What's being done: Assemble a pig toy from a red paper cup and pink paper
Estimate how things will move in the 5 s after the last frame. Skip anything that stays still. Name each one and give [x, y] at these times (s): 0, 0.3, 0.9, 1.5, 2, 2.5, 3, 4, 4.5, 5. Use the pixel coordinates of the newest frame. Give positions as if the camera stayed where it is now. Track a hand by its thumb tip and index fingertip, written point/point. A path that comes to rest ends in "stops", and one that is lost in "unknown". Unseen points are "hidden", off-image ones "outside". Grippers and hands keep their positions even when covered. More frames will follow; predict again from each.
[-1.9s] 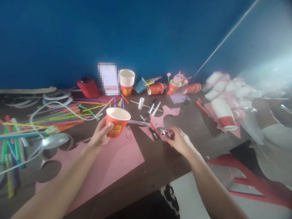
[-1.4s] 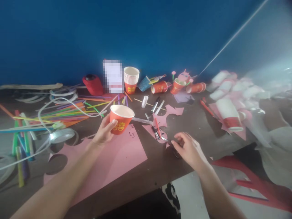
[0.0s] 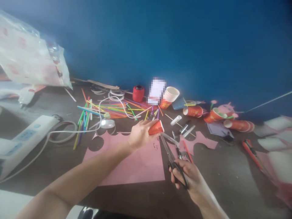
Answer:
black-handled scissors: [173, 162] [174, 162] [171, 161] [172, 155] [172, 155] [170, 155] [168, 156] [167, 151] [174, 146] [173, 145]
left hand: [159, 134]/[158, 120] [159, 134]/[159, 121] [155, 134]/[161, 122] [156, 130]/[161, 120] [156, 129]/[160, 122] [155, 129]/[160, 125] [155, 129]/[160, 126] [158, 130]/[160, 126] [160, 130]/[160, 127] [160, 129]/[161, 124]
right hand: [171, 167]/[171, 173] [169, 167]/[173, 174] [171, 162]/[169, 172] [168, 158]/[173, 167] [168, 155]/[171, 166] [166, 155]/[172, 166] [164, 155]/[170, 166] [169, 158]/[171, 164] [177, 153]/[177, 155] [176, 154]/[176, 154]

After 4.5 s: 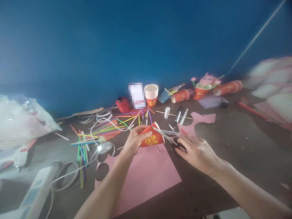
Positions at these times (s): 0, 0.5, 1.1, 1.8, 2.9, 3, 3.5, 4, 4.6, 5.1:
red paper cup: [152, 136] [150, 133] [152, 133] [147, 128] [138, 124] [139, 124] [141, 129] [146, 135] [151, 140] [152, 143]
black-handled scissors: [172, 141] [171, 141] [172, 146] [216, 137] hidden hidden hidden hidden [217, 136] [217, 136]
thin wooden skewer: [174, 115] [174, 115] [174, 115] [174, 115] [172, 115] [172, 116] [197, 83] [171, 124] [165, 134] [164, 136]
left hand: [152, 132]/[152, 129] [152, 132]/[151, 126] [152, 132]/[150, 127] [141, 127]/[141, 117] [130, 122]/[139, 118] [131, 122]/[139, 118] [140, 131]/[140, 119] [146, 147]/[149, 127] [146, 147]/[156, 134] [145, 150]/[158, 138]
right hand: [178, 147]/[179, 148] [177, 148]/[178, 147] [174, 149]/[175, 153] [213, 143]/[223, 148] [172, 114]/[172, 116] [172, 115]/[173, 116] [184, 92]/[184, 90] [176, 126]/[172, 125] [169, 132]/[165, 134] [169, 136]/[168, 137]

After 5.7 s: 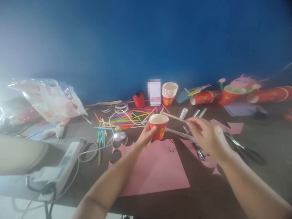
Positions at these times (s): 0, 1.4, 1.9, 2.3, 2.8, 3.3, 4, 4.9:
red paper cup: [158, 127] [156, 123] [155, 122] [154, 122] [156, 122] stops
thin wooden skewer: [182, 121] [170, 128] [168, 129] [168, 127] [170, 127] [172, 127] stops
left hand: [157, 128]/[161, 119] [161, 129]/[150, 117] [162, 131]/[149, 116] [161, 129]/[150, 115] [162, 130]/[152, 116] [162, 130]/[151, 115] stops
right hand: [188, 126]/[185, 124] [181, 135]/[171, 127] [175, 138]/[169, 131] [181, 141]/[169, 128] [181, 138]/[169, 127] [180, 136]/[168, 127] [179, 134]/[169, 127] [181, 138]/[168, 127]

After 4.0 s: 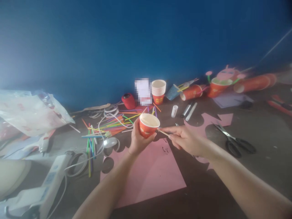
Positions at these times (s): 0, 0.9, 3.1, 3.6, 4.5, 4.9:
red paper cup: [149, 125] [149, 124] [146, 129] [148, 135] [151, 139] [150, 140]
thin wooden skewer: [161, 131] [159, 129] hidden [169, 137] [174, 140] [172, 141]
left hand: [154, 133]/[142, 118] [154, 132]/[142, 116] [138, 122]/[141, 122] [145, 128]/[147, 122] [149, 133]/[160, 135] [147, 132]/[158, 135]

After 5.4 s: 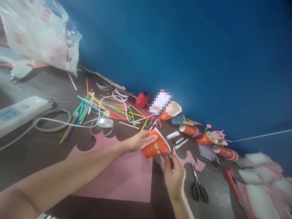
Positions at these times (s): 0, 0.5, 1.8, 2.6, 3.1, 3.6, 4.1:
red paper cup: [155, 144] [154, 146] [156, 142] [154, 137] [154, 138] [156, 138] [158, 142]
thin wooden skewer: [163, 156] [164, 156] [164, 152] [160, 148] [159, 151] [160, 148] [163, 148]
left hand: [159, 137]/[161, 144] [158, 139]/[161, 146] [153, 132]/[159, 130] [153, 134]/[153, 128] [155, 136]/[156, 128] [159, 138]/[158, 132] [161, 160]/[159, 124]
right hand: [167, 157]/[164, 155] [166, 157]/[163, 160] [168, 156]/[165, 154] [168, 160]/[162, 151] [165, 156]/[157, 162] [167, 157]/[160, 155] [166, 157]/[163, 156]

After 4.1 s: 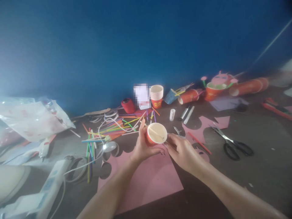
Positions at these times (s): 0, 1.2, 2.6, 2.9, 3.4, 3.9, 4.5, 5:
red paper cup: [156, 135] [148, 133] [155, 128] [155, 128] [155, 128] [155, 128] [158, 124] [152, 130]
thin wooden skewer: [162, 137] [157, 137] [168, 135] [168, 135] [168, 135] [168, 135] [167, 129] [160, 133]
large pink paper sheet: [141, 178] [141, 178] [158, 177] [155, 193] [147, 177] [133, 164] [134, 166] [134, 166]
left hand: [164, 150]/[144, 120] [153, 143]/[136, 120] [118, 189]/[123, 172] [110, 180]/[116, 171] [103, 155]/[107, 153] [111, 163]/[117, 158] [160, 127]/[152, 118] [160, 143]/[148, 124]
right hand: [168, 144]/[165, 144] [169, 141]/[168, 147] [153, 194]/[143, 184] [131, 202]/[136, 179] [120, 184]/[126, 160] [120, 168]/[120, 145] [168, 131]/[170, 129] [164, 135]/[166, 140]

